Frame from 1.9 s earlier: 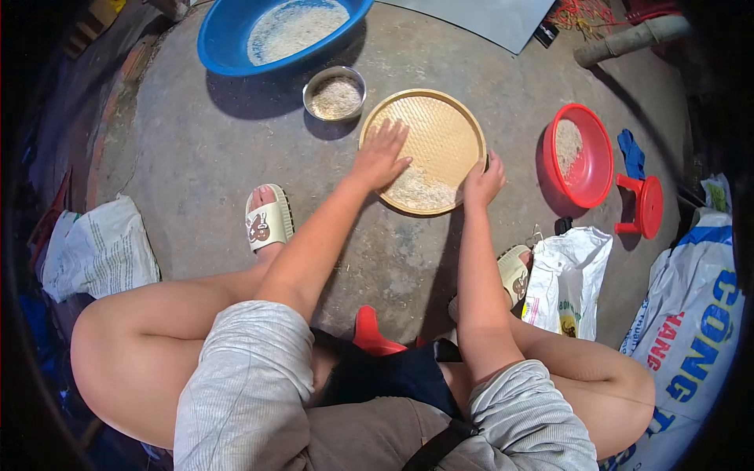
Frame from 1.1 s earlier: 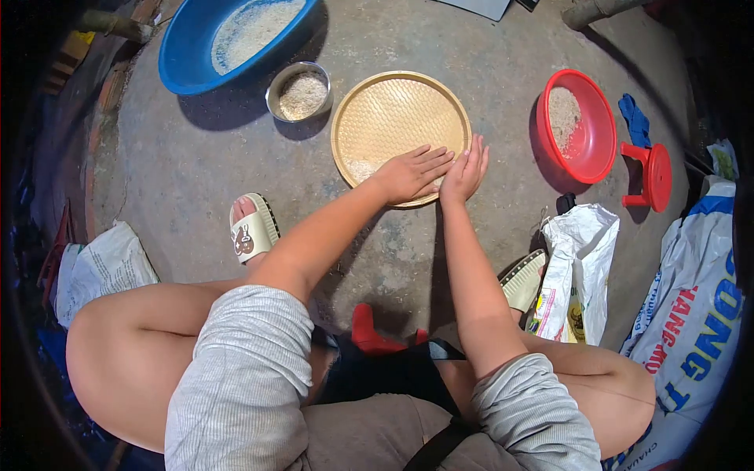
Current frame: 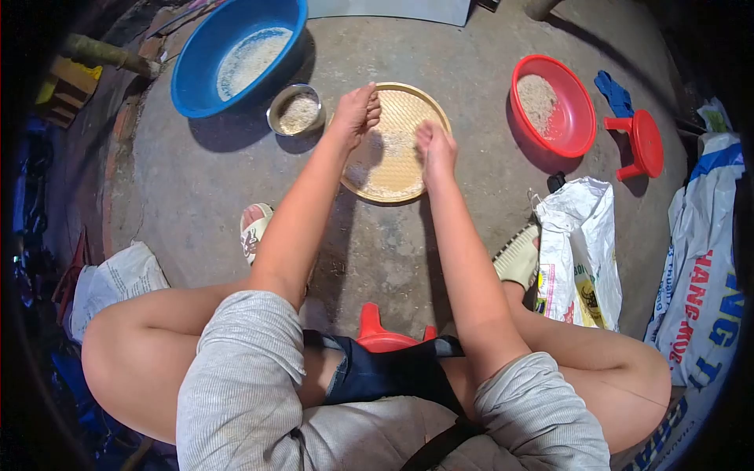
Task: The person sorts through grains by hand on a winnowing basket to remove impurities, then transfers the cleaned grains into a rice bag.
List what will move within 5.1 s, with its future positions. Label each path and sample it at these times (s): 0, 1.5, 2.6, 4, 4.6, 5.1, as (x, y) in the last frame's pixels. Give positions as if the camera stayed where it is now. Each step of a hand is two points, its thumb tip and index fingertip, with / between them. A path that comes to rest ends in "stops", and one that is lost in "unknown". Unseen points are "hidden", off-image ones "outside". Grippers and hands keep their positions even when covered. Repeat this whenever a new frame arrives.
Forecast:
round woven winnowing basket: (391, 142) (391, 142) (359, 122) (216, 22) (425, 140) (426, 139)
red plastic basin: (554, 106) (554, 106) (554, 106) (550, 109) (481, 44) (436, 121)
left hand: (376, 83)/(368, 100) (374, 159)/(374, 133) (293, 112)/(301, 114) (180, 56)/(162, 45) (389, 143)/(383, 117) (392, 150)/(386, 134)
right hand: (436, 125)/(423, 122) (346, 77)/(358, 71) (421, 94)/(425, 87) (525, 133)/(527, 128) (516, 97)/(519, 91) (513, 115)/(506, 97)

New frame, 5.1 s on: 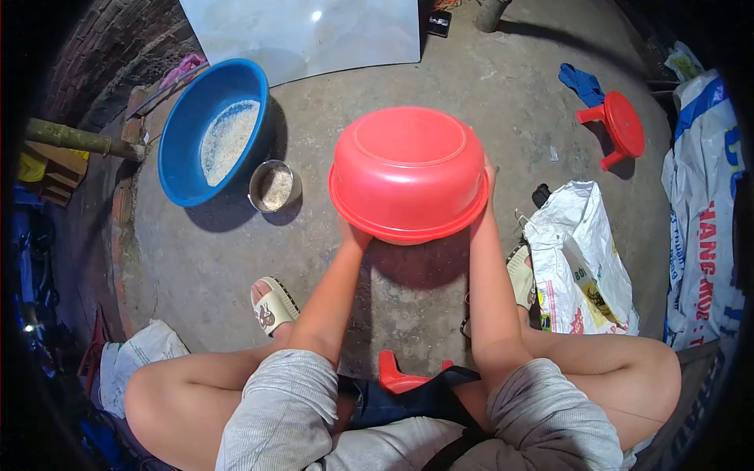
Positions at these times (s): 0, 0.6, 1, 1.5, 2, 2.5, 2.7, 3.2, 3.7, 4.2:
round woven winnowing basket: (406, 187) (406, 186) (394, 189) (413, 196) (413, 194) (398, 194) (396, 196) (364, 198) stops
red plastic basin: (409, 174) (516, 119) (533, 138) stops
left hand: (376, 207)/(368, 192) (366, 197)/(355, 177) (340, 199)/(333, 178) (360, 217)/(351, 191) (363, 212)/(354, 186) (348, 216)/(339, 193) (342, 210)/(336, 191) (349, 203)/(339, 179) (356, 224)/(359, 205) (371, 252)/(365, 249)
right hand: (479, 152)/(470, 134) (508, 165)/(509, 170) (442, 190)/(455, 184) (468, 193)/(473, 183) (471, 190)/(477, 176) (455, 188)/(459, 172) (452, 196)/(457, 180) (419, 195)/(422, 183) stops

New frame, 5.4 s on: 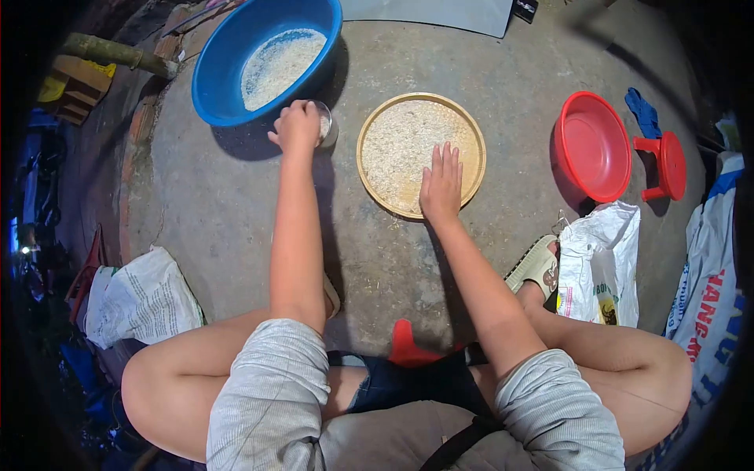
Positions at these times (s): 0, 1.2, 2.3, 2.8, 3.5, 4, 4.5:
left hand: (303, 103)/(299, 105) (364, 117)/(373, 116) (426, 179)/(422, 152) (427, 182)/(420, 151) (405, 146)/(385, 123) (429, 130)/(414, 106) (466, 169)/(475, 149)
right hand: (427, 170)/(439, 148) (417, 213)/(426, 209) (366, 110)/(363, 116) (435, 130)/(463, 114) unknown

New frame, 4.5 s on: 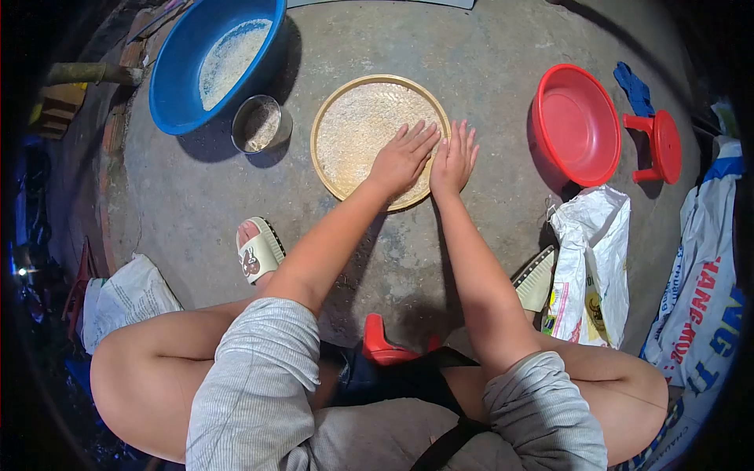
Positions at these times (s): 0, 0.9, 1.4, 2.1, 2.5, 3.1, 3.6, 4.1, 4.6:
left hand: (428, 156)/(437, 133) (298, 109)/(304, 98) (242, 131)/(253, 120) (432, 160)/(442, 141) (398, 200)/(405, 190) (366, 112)/(368, 122) (337, 109)/(333, 130) (333, 115)/(339, 123) (335, 114)/(348, 115)
right hand: (445, 141)/(456, 122) (442, 155)/(457, 133) (435, 155)/(456, 133) (441, 154)/(455, 134) (445, 156)/(456, 135) (444, 156)/(456, 135) (429, 136)/(454, 119) (368, 157)/(363, 148) (340, 137)/(333, 130)

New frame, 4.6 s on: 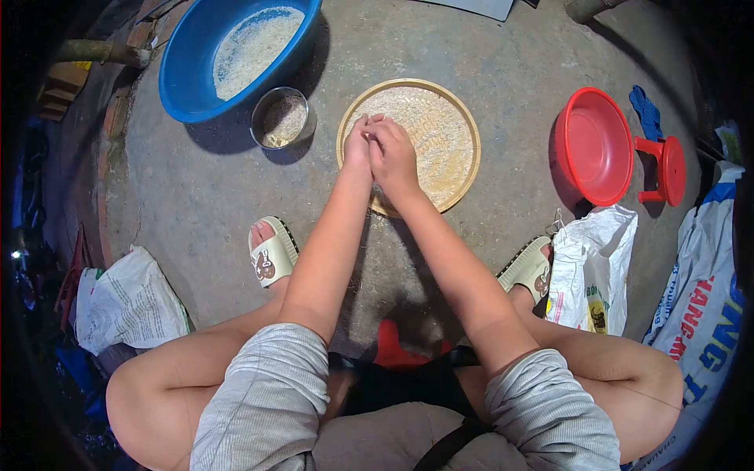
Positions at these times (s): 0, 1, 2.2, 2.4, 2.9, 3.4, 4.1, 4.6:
round woven winnowing basket: (410, 148) (410, 148) (406, 150) (413, 160) (452, 113) (183, 36) (100, 43) (452, 145)
left hand: (365, 114)/(379, 117) (271, 97)/(276, 87) (345, 148)/(327, 136) (349, 163)/(331, 158) (357, 100)/(358, 84) (145, 84)/(140, 79) (117, 92)/(93, 68) (371, 119)/(371, 104)
right hand: (377, 141)/(370, 133) (411, 136)/(425, 111) (449, 140)/(466, 121) (480, 155)/(488, 149) (540, 111)/(539, 113) (414, 81)/(421, 69) (399, 145)/(416, 118) (551, 147)/(529, 128)

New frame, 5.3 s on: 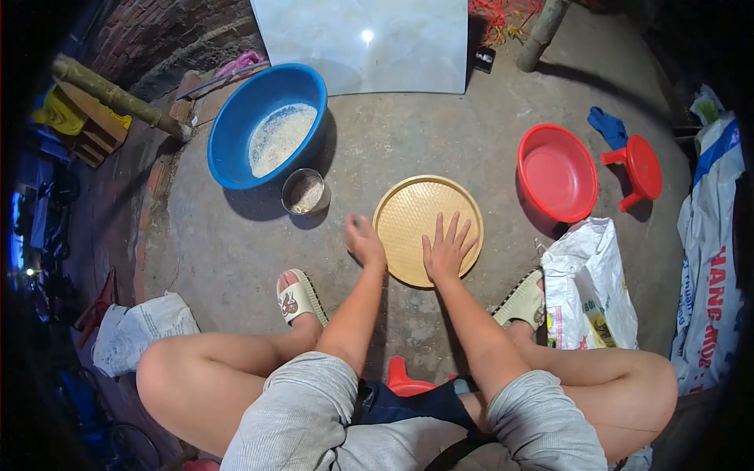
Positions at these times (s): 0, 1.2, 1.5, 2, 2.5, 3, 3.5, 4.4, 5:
round woven winnowing basket: (428, 231) (428, 231) (428, 231) (428, 231) (427, 229) (410, 219) (443, 183) (415, 139) (379, 141)
red plastic basin: (557, 173) (557, 173) (557, 173) (557, 173) (557, 173) (557, 173) (557, 173) (472, 166) (419, 184)
small steel bowl: (305, 192) (402, 182) (412, 181) (339, 190) (322, 179) (322, 179) (322, 179) hidden hidden
left hand: (367, 218)/(355, 209) (388, 191)/(367, 164) (399, 187)/(386, 173) (339, 204)/(336, 201) (381, 218)/(373, 210) (362, 204)/(359, 194) (385, 173)/(382, 162) (342, 132)/(334, 124) (323, 138)/(314, 126)

